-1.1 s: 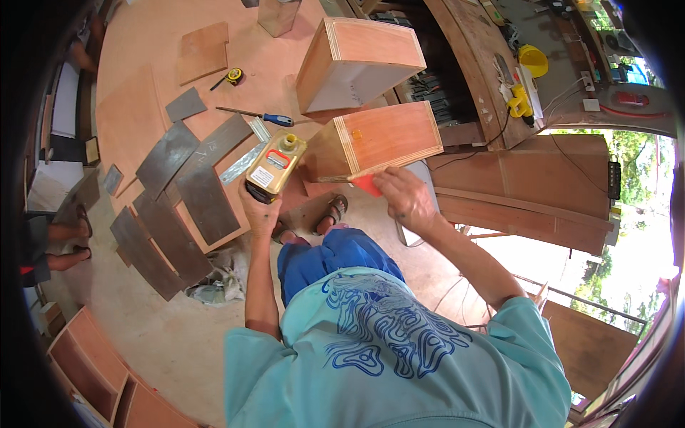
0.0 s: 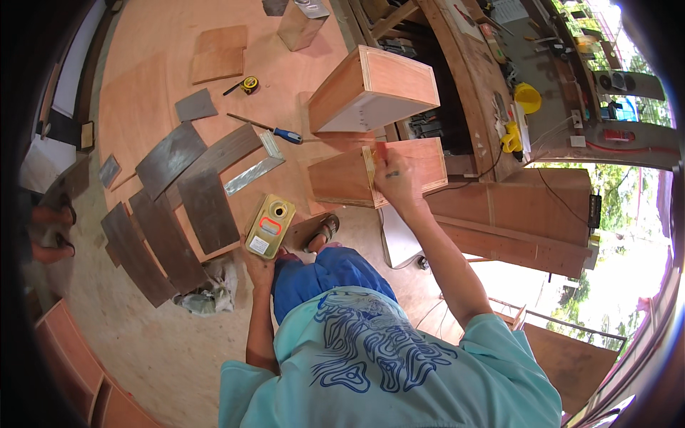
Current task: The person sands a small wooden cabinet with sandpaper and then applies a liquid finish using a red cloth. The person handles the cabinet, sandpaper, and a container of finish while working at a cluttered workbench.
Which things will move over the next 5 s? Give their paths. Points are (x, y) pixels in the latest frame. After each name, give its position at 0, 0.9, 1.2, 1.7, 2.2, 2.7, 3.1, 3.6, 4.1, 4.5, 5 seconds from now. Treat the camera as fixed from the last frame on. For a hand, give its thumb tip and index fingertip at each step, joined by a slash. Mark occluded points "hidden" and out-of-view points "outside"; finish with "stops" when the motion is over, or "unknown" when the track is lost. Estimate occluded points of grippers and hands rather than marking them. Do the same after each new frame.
flat red spreader: (380, 155) (405, 179) (404, 148) (400, 175) (383, 171) (413, 176) (421, 183) (389, 152) (373, 175) (395, 191) (448, 118)
left hand: (279, 251)/(243, 236) (256, 293)/(242, 285) (255, 297)/(243, 294) (287, 321)/(284, 321) (244, 305)/(237, 302) (250, 310)/(243, 308) (255, 303)/(248, 300) (263, 314)/(257, 313) (278, 306)/(270, 305) (320, 308)/(309, 308) (364, 298)/(360, 298)
right hand: (379, 159)/(384, 163) (425, 180)/(413, 174) (416, 155)/(409, 144) (400, 180)/(404, 176) (384, 173)/(390, 173) (420, 182)/(417, 170) (427, 187)/(423, 180) (400, 160)/(396, 155) (401, 172)/(388, 169) (408, 181)/(404, 181) (458, 115)/(451, 114)

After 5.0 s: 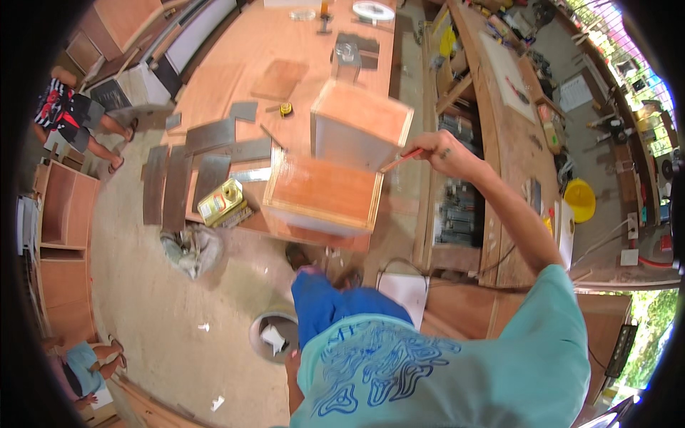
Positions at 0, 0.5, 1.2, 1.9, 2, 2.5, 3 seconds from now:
flat red spreader: (405, 157) (391, 131) (312, 192) (289, 177) (303, 174) (351, 190) (422, 220)
left hand: (301, 348)/(300, 348) (286, 335)/(280, 333) (274, 320)/(269, 317) (261, 304)/(257, 300) (253, 299)/(250, 295) (284, 317)/(281, 316) (253, 287)/(249, 283)
right hand: (422, 159)/(409, 153) (408, 144)/(397, 134) (327, 190)/(310, 188) (298, 174)/(285, 172) (316, 175)/(304, 172) (371, 188)/(352, 182) (437, 244)/(428, 237)

